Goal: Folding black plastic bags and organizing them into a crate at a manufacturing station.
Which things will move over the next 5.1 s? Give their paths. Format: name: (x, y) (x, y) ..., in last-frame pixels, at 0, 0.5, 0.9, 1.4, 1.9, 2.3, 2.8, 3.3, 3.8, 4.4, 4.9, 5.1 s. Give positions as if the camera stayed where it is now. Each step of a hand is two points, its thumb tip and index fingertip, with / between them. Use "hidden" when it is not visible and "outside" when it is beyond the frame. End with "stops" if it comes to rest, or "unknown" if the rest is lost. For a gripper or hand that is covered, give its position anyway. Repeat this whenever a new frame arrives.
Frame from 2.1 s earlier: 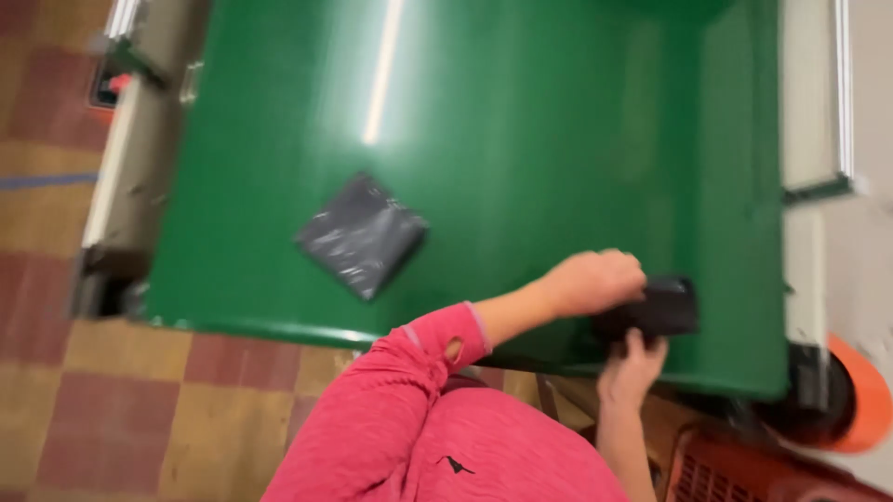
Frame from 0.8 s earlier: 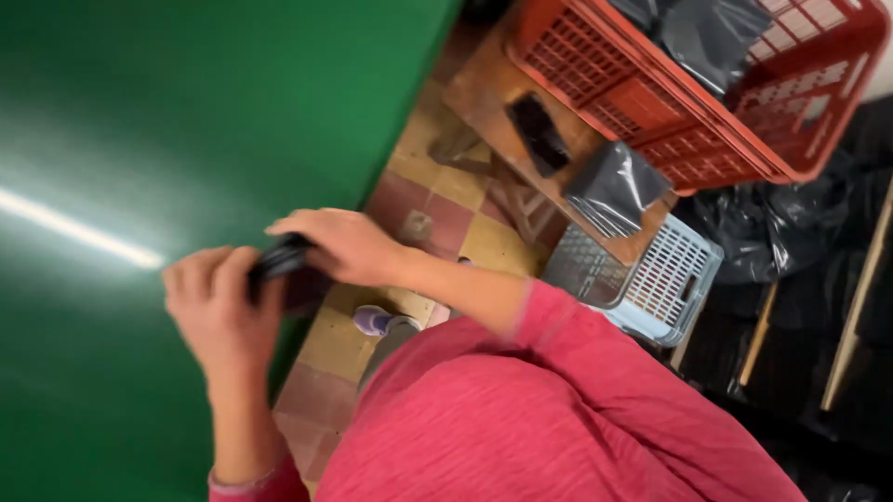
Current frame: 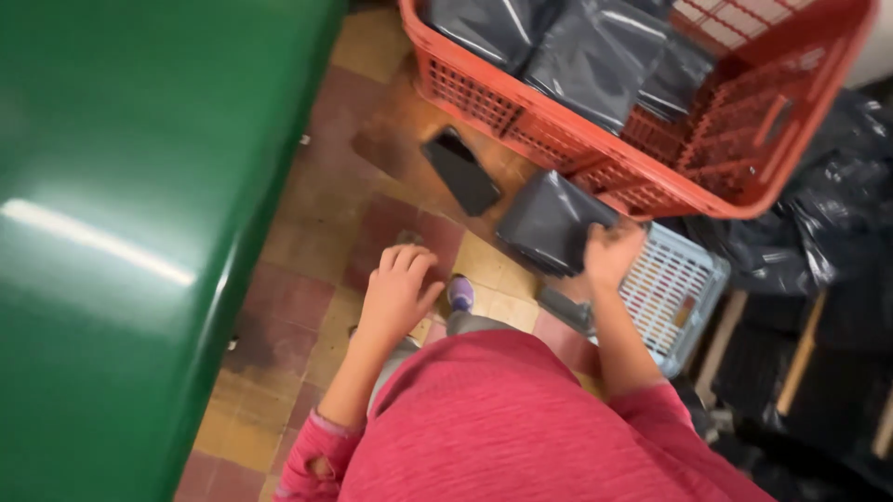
black plastic bag: (558, 220) (540, 238) stops
black plastic bag: hidden hidden outside outside outside (89, 460) (115, 455) (78, 456) (141, 424) (217, 397) stops
left hand: (442, 289)/(435, 263) (298, 370)/(275, 360) (200, 429)/(162, 427) (155, 432)/(75, 439) outside outside outside outside/(6, 499) outside (121, 466)/(145, 471) (238, 361)/(201, 354) (327, 290)/(324, 259)
right hand: (595, 225)/(625, 214) (335, 306)/(322, 288) (221, 379)/(176, 361) (184, 390)/(122, 362) (216, 423)/(204, 419) (24, 399)/(15, 391) (59, 393)/(30, 382) (73, 430)/(51, 440) (166, 448)/(120, 456) (201, 410)/(193, 415) (376, 273)/(371, 272) (395, 212)/(385, 219)

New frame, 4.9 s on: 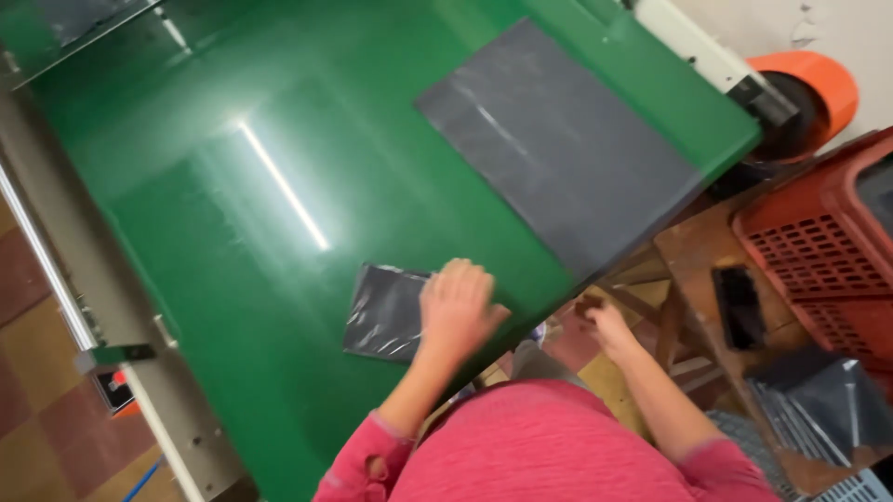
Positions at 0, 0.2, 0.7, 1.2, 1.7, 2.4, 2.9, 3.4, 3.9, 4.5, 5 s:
black plastic bag: (391, 312) (391, 312) (391, 312) (391, 312) (391, 312) (391, 312) (391, 312) (391, 312) (437, 160) (423, 194) (651, 228)
black plastic bag: (558, 151) (558, 151) (538, 78) (489, 83) (490, 85) (524, 64) (533, 93) (563, 73) (422, 140) (434, 170) (717, 226)
left hand: (496, 308)/(481, 283) (593, 303)/(618, 277) (554, 119)/(550, 123) (403, 75)/(393, 85) (430, 86)/(459, 83) (506, 132)/(495, 116) (486, 63)/(499, 102) (515, 68)/(509, 70) (382, 131)/(361, 133) (427, 134)/(413, 132) (749, 192)/(769, 161)
right hand: (582, 308)/(573, 304) (621, 269)/(605, 268) (688, 84)/(727, 41) outside (480, 2)/outside (547, 97)/(526, 76) (565, 105)/(550, 103) (574, 93)/(574, 81) (440, 143)/(442, 123) (462, 151)/(475, 96) (820, 261)/(837, 246)

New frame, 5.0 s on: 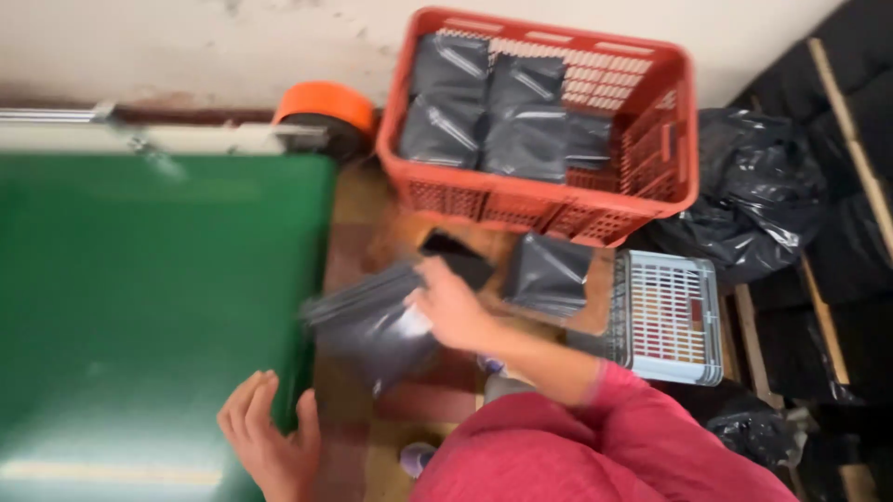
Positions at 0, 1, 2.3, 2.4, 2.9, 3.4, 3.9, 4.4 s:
black plastic bag: (371, 329) (548, 111) hidden hidden hidden hidden hidden hidden
black plastic bag: (374, 321) (543, 115) hidden hidden hidden hidden hidden hidden
left hand: (308, 390)/(278, 381) (408, 404)/(402, 401) outside outside outside outside outside outside
right hand: (425, 295)/(419, 274) (569, 98)/(579, 82) outside outside outside outside outside outside

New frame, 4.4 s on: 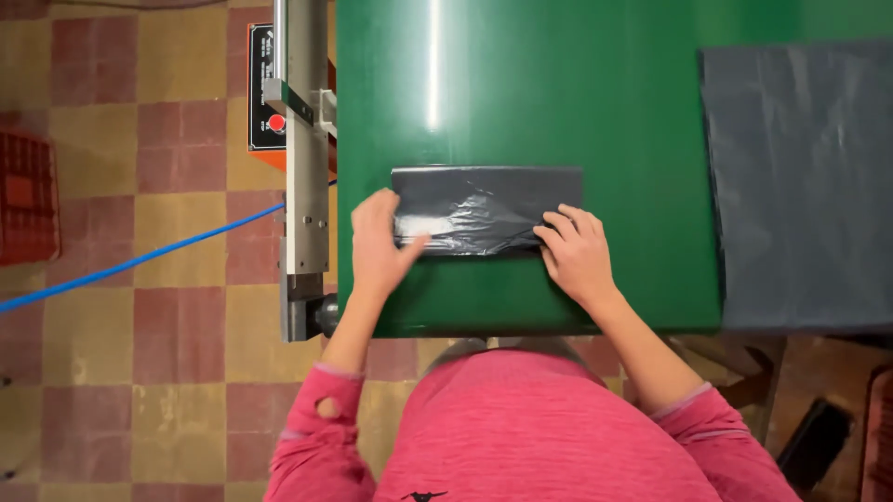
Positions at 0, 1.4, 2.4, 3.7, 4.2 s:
black plastic bag: (486, 211) (504, 217) stops
black plastic bag: (806, 184) (806, 184) (723, 68) (804, 100) (776, 159)
left hand: (422, 237)/(394, 196) (731, 344)/(774, 330) (644, 44)/(632, 49) (713, 174)/(708, 170) (755, 98)/(740, 140)
right hand: (544, 247)/(539, 229) (728, 321)/(723, 302) outside (818, 162)/(811, 133) (807, 190)/(797, 180)

